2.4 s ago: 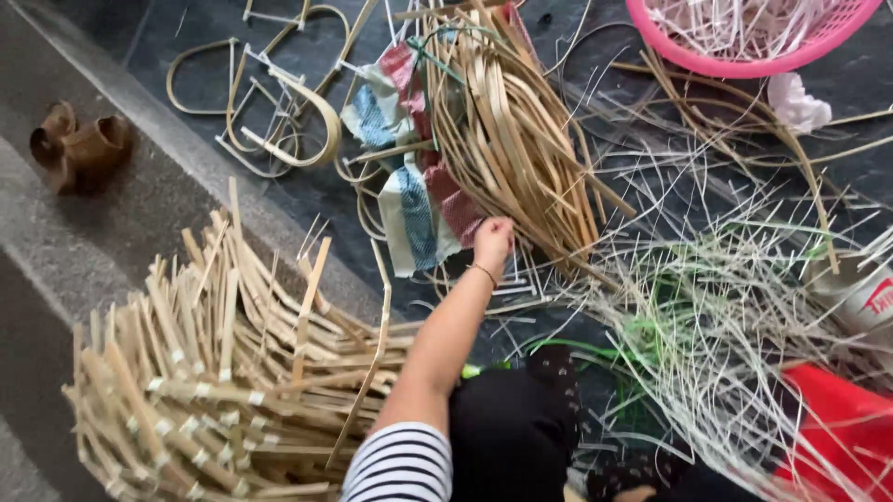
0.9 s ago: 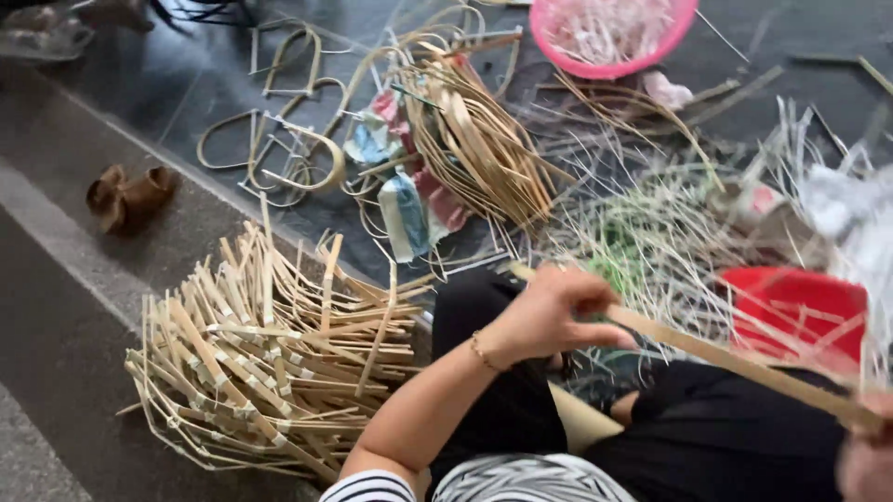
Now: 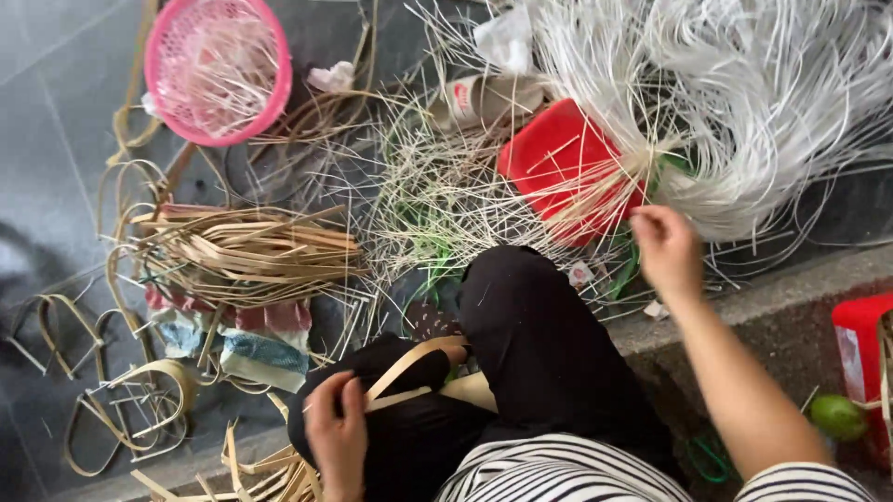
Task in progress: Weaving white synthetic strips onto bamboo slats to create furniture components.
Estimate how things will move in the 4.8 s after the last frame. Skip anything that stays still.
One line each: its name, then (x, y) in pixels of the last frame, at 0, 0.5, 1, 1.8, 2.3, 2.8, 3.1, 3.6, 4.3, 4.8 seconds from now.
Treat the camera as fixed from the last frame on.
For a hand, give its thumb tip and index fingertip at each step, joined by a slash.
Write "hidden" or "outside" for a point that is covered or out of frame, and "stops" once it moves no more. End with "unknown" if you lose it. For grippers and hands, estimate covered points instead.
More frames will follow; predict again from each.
flat curved bamboo slat: (405, 363) (405, 363) (405, 363) (405, 363) (405, 363) (381, 339) (384, 337) (379, 338) (394, 352) (394, 351)
white synthetic strip: hidden hidden hidden (467, 339) (416, 312) (462, 307) (495, 303) (506, 335) (392, 267) (424, 373)
left hand: (353, 382)/(350, 377) (340, 398)/(322, 394) (333, 404)/(317, 402) (442, 360)/(441, 343) (259, 411)/(269, 407) (399, 349)/(384, 324) (406, 333)/(397, 313) (407, 340)/(403, 317) (409, 353)/(401, 339) (417, 341)/(419, 329)
right hand: (624, 226)/(626, 219) (587, 234)/(587, 229) (593, 229)/(588, 226) (509, 326)/(505, 317) (580, 234)/(576, 230) unknown

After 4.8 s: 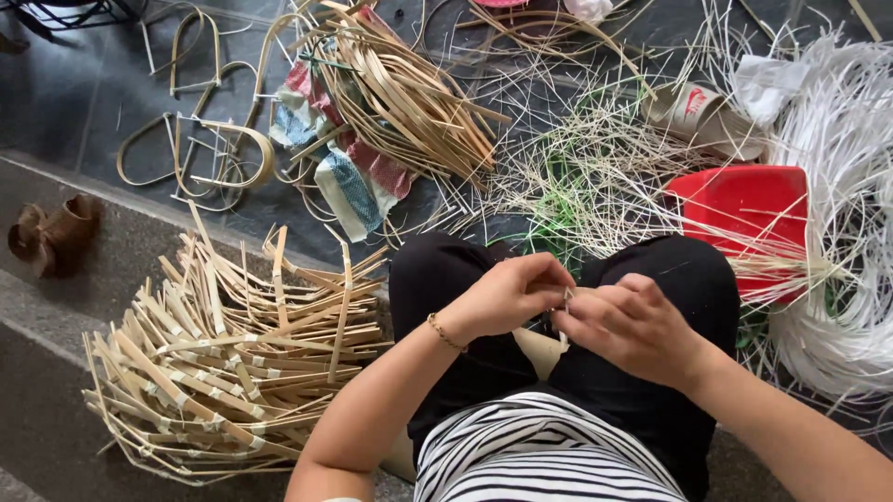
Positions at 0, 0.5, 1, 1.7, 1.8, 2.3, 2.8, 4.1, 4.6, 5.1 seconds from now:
flat curved bamboo slat: (578, 293) (594, 310) (586, 296) (589, 305) (589, 305) (591, 291) (593, 301) stops
white synthetic strip: (564, 328) (585, 328) (567, 322) (640, 301) (624, 290) (570, 317) (675, 314) (602, 313) (619, 294) (599, 314)
left hand: (561, 296)/(567, 287) (562, 319)/(571, 299) (563, 300)/(571, 288) (567, 316)/(572, 297) (567, 317)/(575, 295) (567, 297)/(576, 283) (568, 313)/(577, 293) (571, 311)/(576, 287) (568, 300)/(577, 288) (573, 313)/(577, 290)
right hand: (581, 323)/(566, 313) (581, 254)/(579, 262) (601, 311)/(596, 304) (585, 272)/(585, 271) (582, 263)/(582, 267) (594, 319)/(594, 310) (581, 254)/(582, 260) (586, 258)/(587, 259) (612, 281)/(608, 279) (589, 248)/(588, 255)

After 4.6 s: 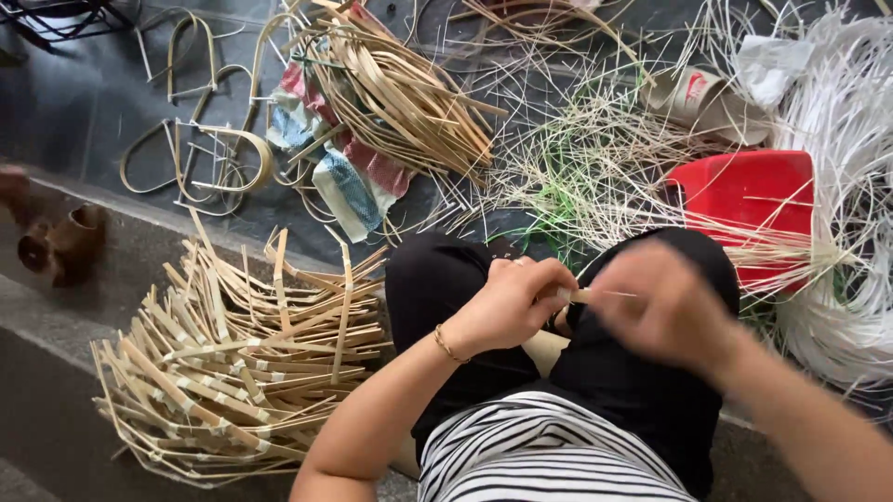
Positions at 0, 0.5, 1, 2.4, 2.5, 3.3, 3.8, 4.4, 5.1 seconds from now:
flat curved bamboo slat: (580, 296) (583, 301) (578, 295) (571, 294) (572, 294) (584, 298) (597, 305) (581, 310) (562, 310)
white synthetic strip: (614, 294) (595, 314) (564, 310) (563, 372) (665, 362) (566, 354) (642, 259) (675, 386) (655, 289)
left hand: (562, 301)/(570, 289) (567, 315)/(571, 291) (567, 298)/(573, 290) (551, 300)/(561, 284) (549, 300)/(558, 289) (568, 304)/(573, 291) (579, 319)/(575, 303) (575, 324)/(566, 296) (583, 329)/(565, 298)
right hand: (606, 281)/(602, 279) (583, 247)/(583, 253) (593, 320)/(583, 314) (564, 337)/(556, 332) (586, 313)/(585, 309) (581, 330)/(566, 322) (756, 164)/(758, 164) (656, 251)/(637, 238) (578, 300)/(578, 290)

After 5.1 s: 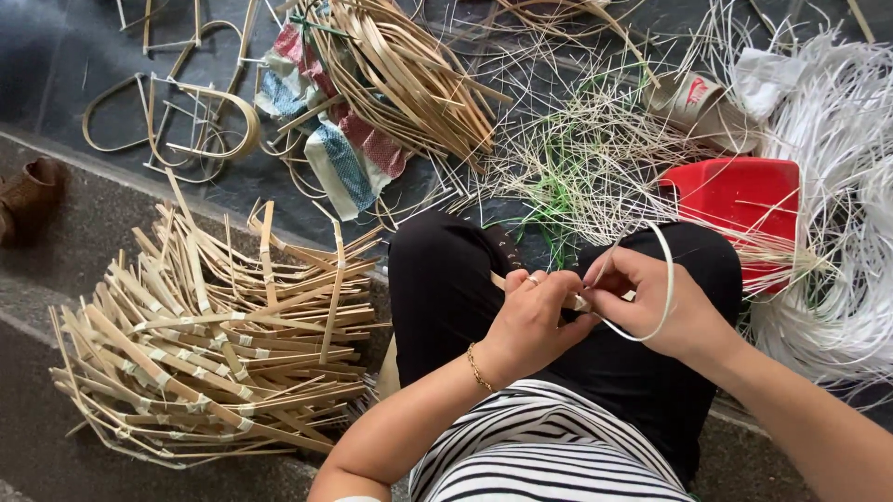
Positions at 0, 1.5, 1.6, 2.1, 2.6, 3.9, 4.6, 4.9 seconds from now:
flat curved bamboo slat: (575, 301) (559, 267) (564, 263) (648, 286) (556, 204) (559, 264) (570, 261) (574, 269)
white synthetic strip: (668, 286) (575, 303) (591, 298) (682, 313) hidden (555, 272) (583, 312) (590, 311)
left hand: (594, 322)/(581, 289) (560, 308)/(557, 287) (578, 288)/(583, 258) (639, 309)/(644, 285) (541, 223)/(553, 204) (563, 265)/(559, 256) (562, 267)/(570, 257) (560, 282)/(572, 270)
right hand: (591, 293)/(590, 283) (585, 322)/(591, 286) (595, 318)/(601, 299) (713, 307)/(714, 309) unknown

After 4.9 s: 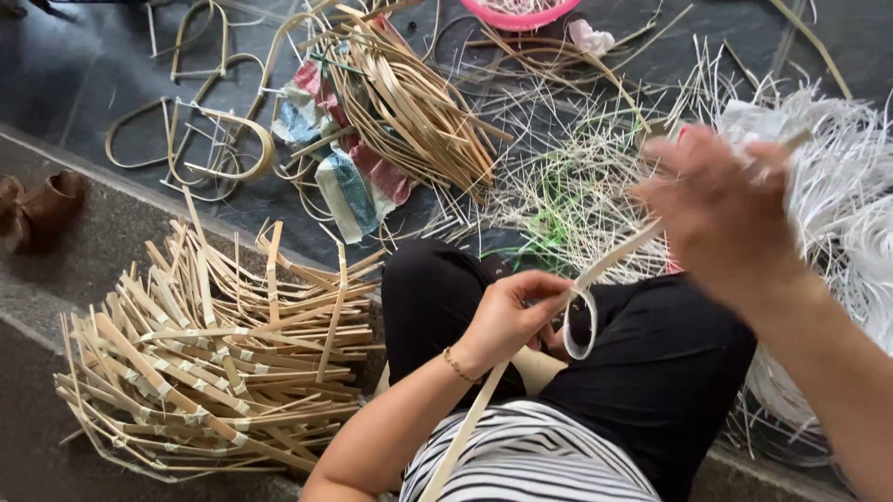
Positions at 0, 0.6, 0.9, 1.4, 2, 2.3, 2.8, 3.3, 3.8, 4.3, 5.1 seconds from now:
flat curved bamboo slat: (576, 286) (546, 276) (558, 276) (559, 274) (583, 288) (591, 316) (602, 319) (582, 318) (575, 328) (588, 339) (500, 255)
white synthetic strip: (590, 328) (574, 296) (565, 279) (619, 343) (622, 374) (720, 325) (675, 319) (687, 297) (683, 312) (723, 332) hidden
green-handled scissors: hidden hidden hidden hidden hidden hidden outside (701, 499) (642, 429) (648, 440) outside
left hand: (562, 298)/(574, 287) (543, 281)/(558, 258) (555, 283)/(563, 265) (561, 284)/(567, 268) (568, 305)/(582, 302) (577, 325)/(587, 328) (590, 322)/(597, 322) (571, 320)/(582, 316) (569, 331)/(569, 314) (576, 344)/(576, 325) (511, 271)/(517, 266)

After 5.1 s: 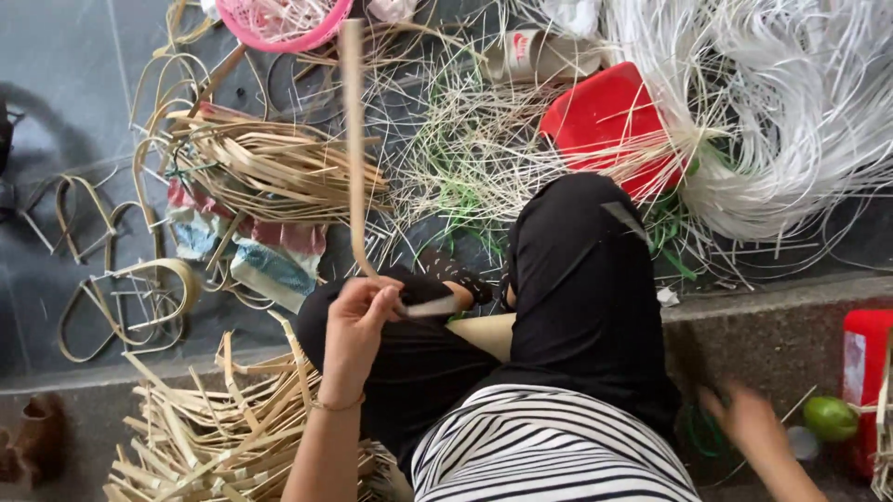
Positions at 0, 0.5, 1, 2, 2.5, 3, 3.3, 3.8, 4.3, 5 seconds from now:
flat curved bamboo slat: (380, 286) (310, 300) (327, 302) (569, 238) (544, 231) (518, 224) (503, 220) (460, 259) (458, 262) (466, 271)
green-handled scissors: (698, 404) (689, 388) hidden hidden hidden hidden hidden hidden hidden hidden
white synthetic strip: hidden hidden hidden hidden hidden hidden (564, 154) (520, 341) (514, 343) (475, 315)
left hand: (397, 293)/(402, 284) (329, 296)/(326, 270) (345, 307)/(344, 282) (553, 261)/(547, 235) (519, 197)/(531, 184) (526, 210)/(528, 183) (488, 250)/(489, 222) (465, 271)/(462, 254) (458, 275)/(455, 254) (459, 279)/(462, 263)
right hand: (704, 391)/(729, 365) (685, 198)/(690, 191) (684, 241)/(686, 230) (615, 246)/(598, 230) unknown

